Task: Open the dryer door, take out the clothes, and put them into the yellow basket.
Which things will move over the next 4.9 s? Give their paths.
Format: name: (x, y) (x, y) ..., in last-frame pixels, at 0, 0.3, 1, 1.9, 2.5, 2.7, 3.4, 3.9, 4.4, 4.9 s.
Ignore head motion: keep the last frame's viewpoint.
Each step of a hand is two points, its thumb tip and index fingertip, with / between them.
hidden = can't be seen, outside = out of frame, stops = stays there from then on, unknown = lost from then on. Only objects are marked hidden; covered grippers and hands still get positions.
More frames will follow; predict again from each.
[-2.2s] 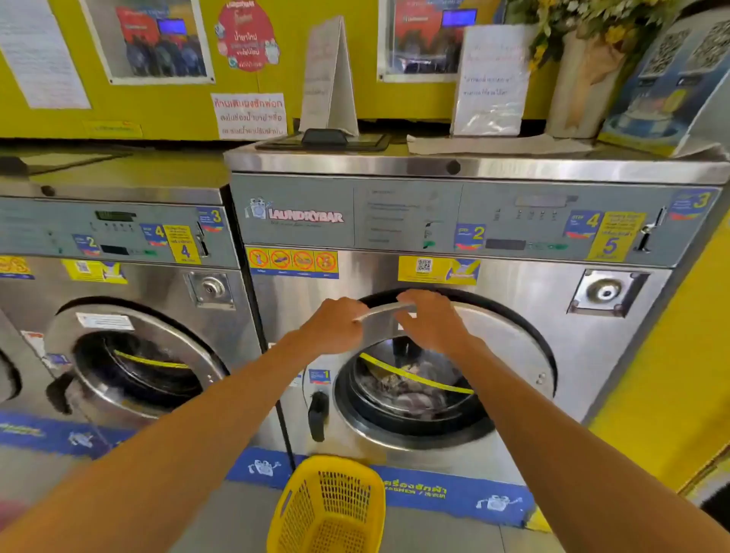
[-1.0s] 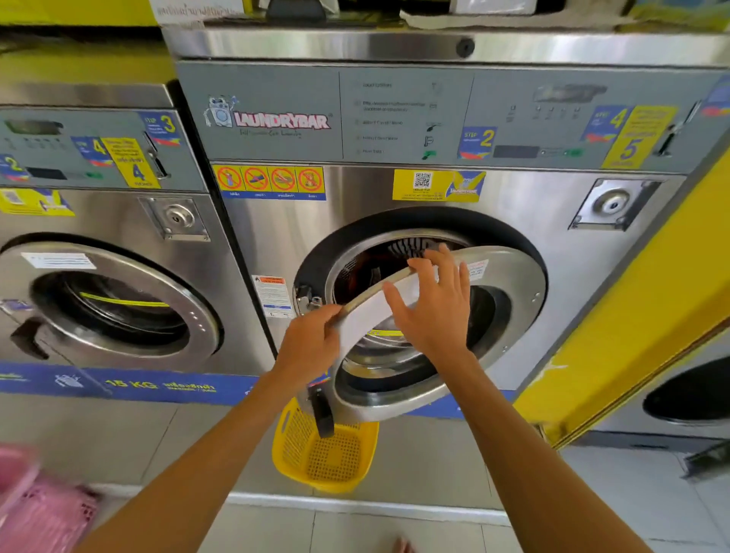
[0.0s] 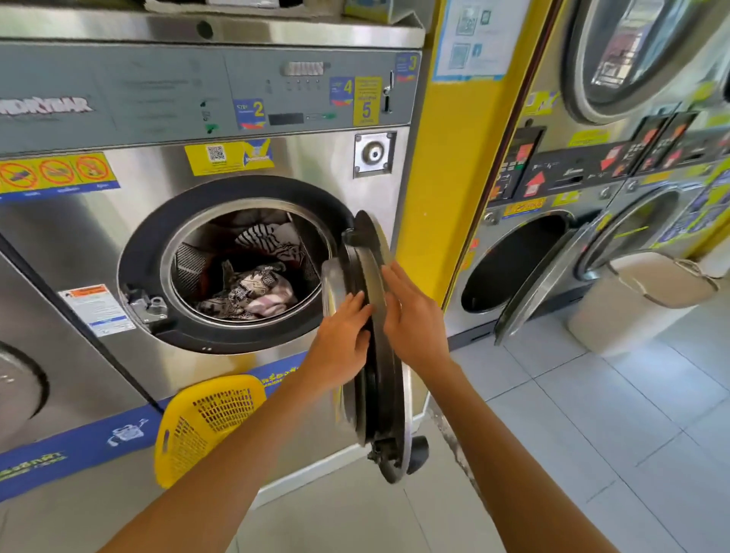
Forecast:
round steel washer door with black handle: (371, 342) (387, 335) (386, 334) (409, 322) stops
black-and-cream patterned clothes bundle: (249, 293) (249, 293) (249, 293) (249, 293) (249, 293) (249, 293) (237, 299) (243, 315) (231, 339) (216, 374)
left hand: (365, 332)/(375, 302) (417, 340)/(419, 311) (436, 328)/(442, 295) (239, 314)/(240, 296) (212, 306)/(216, 296) (218, 325)/(222, 314) (222, 311)/(226, 317) (233, 325)/(222, 321) (208, 335)/(206, 347) (199, 391)/(185, 400)
right hand: (385, 294)/(384, 266) (444, 292)/(433, 261) (467, 288)/(454, 258) (254, 288)/(243, 278) (241, 307)/(234, 296) (233, 314)/(224, 293) (242, 300)/(239, 300) (241, 323)/(241, 316) (214, 335)/(217, 332) (204, 395)/(203, 393)

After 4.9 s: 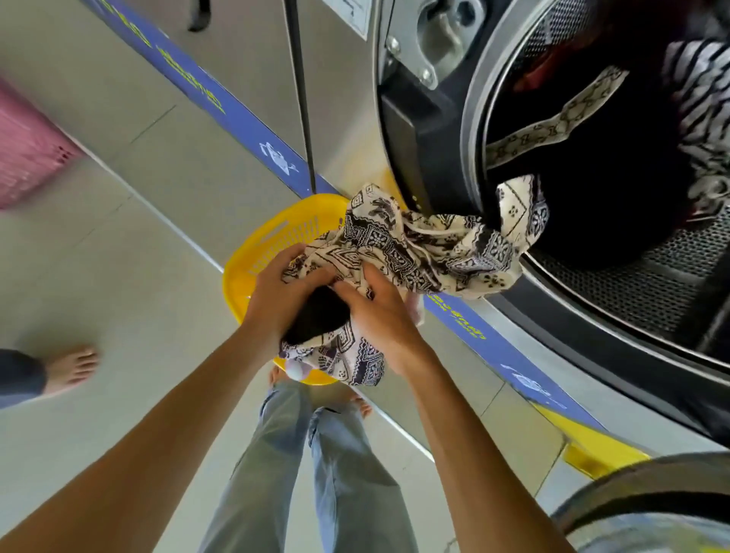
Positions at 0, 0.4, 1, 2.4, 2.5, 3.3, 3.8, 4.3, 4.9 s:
black-and-cream patterned clothes bundle: (382, 268) (369, 306) (369, 306) (369, 306) (369, 306) (369, 306) (369, 306) (369, 306) hidden
red garment: (545, 68) (545, 68) (545, 68) (588, 98) (604, 130) (579, 206) (481, 234) (437, 210) (338, 291)
black garment with patterned band: (593, 160) (593, 160) (593, 160) (555, 196) (553, 204) (507, 269) (507, 234) stops
left hand: (336, 268)/(316, 246) (338, 266)/(326, 233) (550, 207)/(574, 150) (558, 203)/(560, 132) (545, 223)/(564, 134) (505, 218)/(536, 172) (448, 237)/(463, 201) (372, 240)/(367, 217) (309, 283)/(321, 263)
right hand: (336, 281)/(343, 262) (360, 292)/(346, 279) (557, 186)/(606, 140) (582, 169)/(600, 160) (558, 200)/(581, 188) (612, 192)/(598, 218) (506, 255)/(516, 231) (478, 224)/(485, 224) (370, 303)/(364, 280)

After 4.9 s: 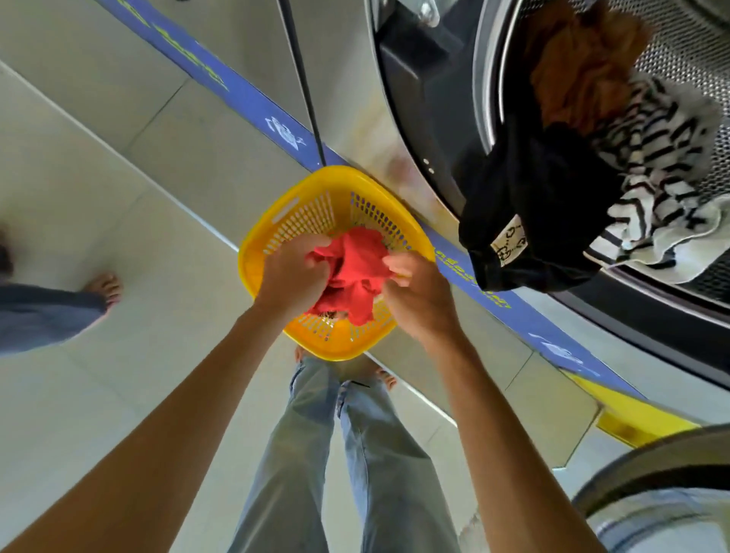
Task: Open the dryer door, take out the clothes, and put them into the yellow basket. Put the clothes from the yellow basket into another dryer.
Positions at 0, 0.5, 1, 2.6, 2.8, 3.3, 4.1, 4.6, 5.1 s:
yellow plastic laundry basket: (336, 262) (336, 262) (336, 262) (336, 262) (336, 262) (338, 275) outside outside outside
red garment: (351, 274) outside stops
black-and-white striped garment: (659, 182) (638, 187) (667, 211) (330, 273) outside stops
left hand: (323, 266)/(333, 245) (572, 192)/(615, 168) (660, 159)/(640, 161) (334, 257)/(332, 258) (291, 244)/(303, 230) (279, 250)/(298, 210) (312, 424)/(381, 385) outside outside
right hand: (386, 283)/(379, 259) (610, 180)/(683, 149) outside/(719, 180) (358, 290)/(349, 258) (386, 311)/(384, 287) (397, 329)/(419, 286) outside outside outside

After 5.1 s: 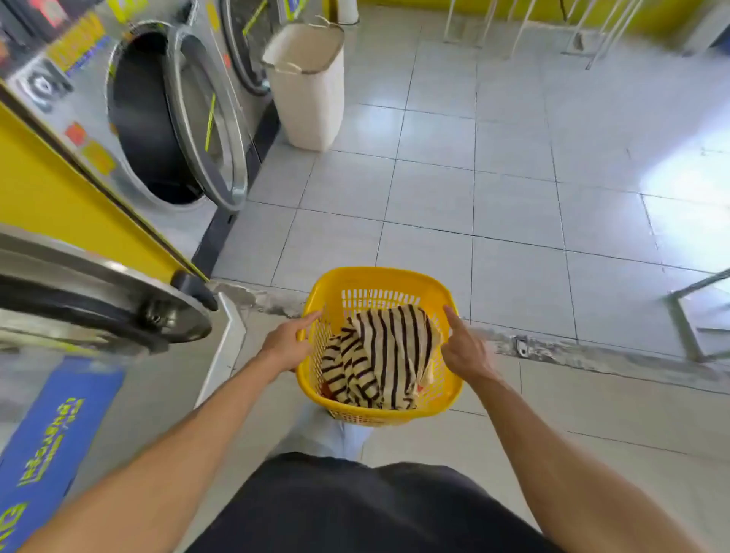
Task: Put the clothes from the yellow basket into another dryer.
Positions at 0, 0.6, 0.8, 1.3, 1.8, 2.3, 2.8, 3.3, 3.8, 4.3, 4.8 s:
yellow plastic laundry basket: (380, 344) (380, 226) (353, 187) (277, 150) (247, 177) (242, 207) (257, 262) (256, 294) (253, 288) stops
round glass dryer door with yellow stripe: (208, 120) (208, 120) (208, 120) (208, 120) (208, 120) (208, 120) (208, 120) (208, 120) (208, 120) (208, 120) (208, 97)
left hand: (308, 344)/(319, 308) (324, 234)/(322, 208) (301, 208)/(298, 178) (238, 181)/(221, 170) (244, 219)/(217, 215) (269, 235)/(226, 238) (289, 280)/(267, 297) (287, 309)/(267, 327) (282, 304)/(266, 315) (208, 204)/(199, 205) (199, 117)/(196, 122)
right hand: (452, 346)/(447, 303) (435, 210)/(424, 189) (405, 167)/(391, 149) (311, 115)/(288, 103) (254, 136)/(230, 137) (229, 178)/(212, 194) (232, 237)/(221, 254) (232, 272)/(219, 284) (233, 259)/(227, 268) (191, 164)/(184, 168) (220, 119)/(192, 110)

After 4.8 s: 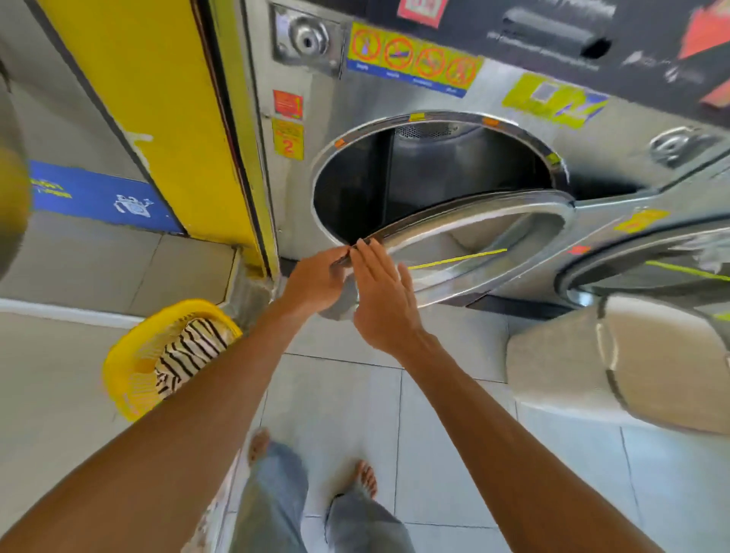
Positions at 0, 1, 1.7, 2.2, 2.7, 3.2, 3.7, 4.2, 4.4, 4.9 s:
black-and-white striped garment: (190, 353) (190, 353) (190, 353) (190, 353) (190, 353) (190, 353) (190, 353) (192, 367) (188, 363) (249, 317)
round glass dryer door with yellow stripe: (451, 253) (570, 405) (614, 416) (629, 431) (436, 280) stops
left hand: (350, 262)/(353, 255) (613, 479)/(636, 436) (681, 509)/(692, 454) (622, 454)/(612, 401) (331, 386)/(332, 374) (176, 390)/(173, 379) (174, 385)/(181, 378) (183, 372)/(181, 379) (157, 356)/(170, 356) (216, 309)/(212, 306)
right hand: (354, 299)/(356, 249) (621, 499)/(670, 465) (718, 544)/outside (691, 487)/(705, 433) (394, 383)/(377, 356) (248, 351)/(229, 346) (199, 348)/(193, 336) (207, 349)/(193, 349) (196, 352)/(182, 349) (231, 250)/(234, 258)

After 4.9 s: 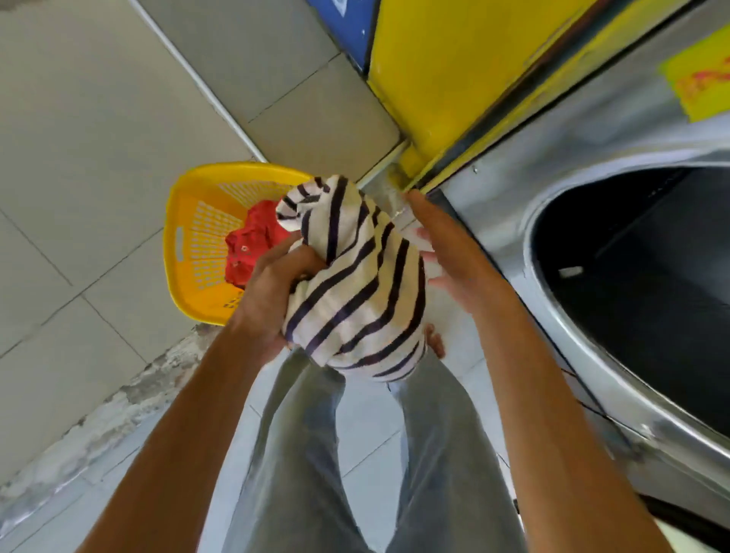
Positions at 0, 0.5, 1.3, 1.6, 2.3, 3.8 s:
red garment: (253, 243) (253, 243) (253, 243) (253, 243) (250, 246) (704, 274)
black-and-white striped garment: (356, 283) (570, 311) (592, 239) stops
left hand: (325, 275)/(321, 272) (632, 273)/(622, 250) (485, 258)/(483, 240) (324, 264)/(330, 260) (223, 261)/(233, 262) (666, 268)/(649, 241)
right hand: (413, 191)/(404, 193) (664, 312)/(646, 280) (557, 292)/(540, 264) (382, 281)/(365, 262) (271, 242)/(271, 231) (716, 256)/outside

